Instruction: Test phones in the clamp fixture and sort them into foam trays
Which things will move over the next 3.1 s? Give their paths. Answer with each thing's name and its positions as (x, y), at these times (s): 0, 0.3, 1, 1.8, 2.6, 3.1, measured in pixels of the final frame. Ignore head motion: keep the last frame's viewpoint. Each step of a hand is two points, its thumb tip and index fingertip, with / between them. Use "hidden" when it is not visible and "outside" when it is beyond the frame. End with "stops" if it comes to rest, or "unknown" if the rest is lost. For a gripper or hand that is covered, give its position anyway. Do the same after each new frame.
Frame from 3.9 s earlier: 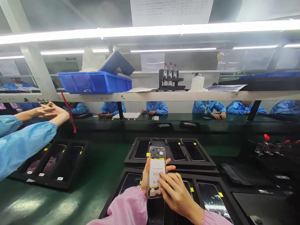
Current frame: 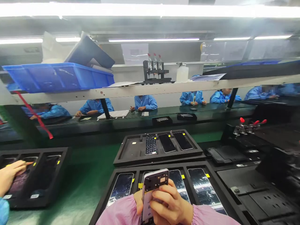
smartphone with exposed back and yellow tab: (154, 197) (151, 182) (149, 167) (158, 159) (101, 167) (86, 212)
right hand: (158, 207)/(153, 204) (155, 197)/(152, 186) (156, 184)/(152, 170) (165, 169)/(162, 160) (165, 170)/(161, 168) (162, 177)/(159, 177)

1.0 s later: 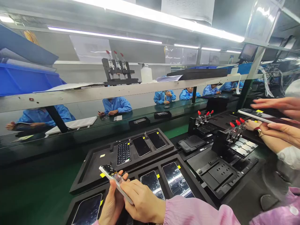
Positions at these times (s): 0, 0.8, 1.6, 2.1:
smartphone with exposed back and yellow tab: (116, 183) (127, 170) (34, 214) outside
left hand: (113, 177)/(120, 173) (127, 179)/(125, 166) outside/(14, 212) outside
right hand: (125, 201)/(119, 187) (135, 179)/(132, 170) (134, 180)/(132, 179) (131, 190)/(130, 191)

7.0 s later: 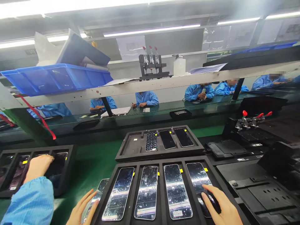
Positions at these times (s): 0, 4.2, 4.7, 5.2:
smartphone with exposed back and yellow tab: (97, 198) hidden hidden (105, 184)
right hand: (205, 197)/(204, 187) (200, 192)/(196, 179) (207, 179)/(201, 168) (190, 197)/(184, 184)

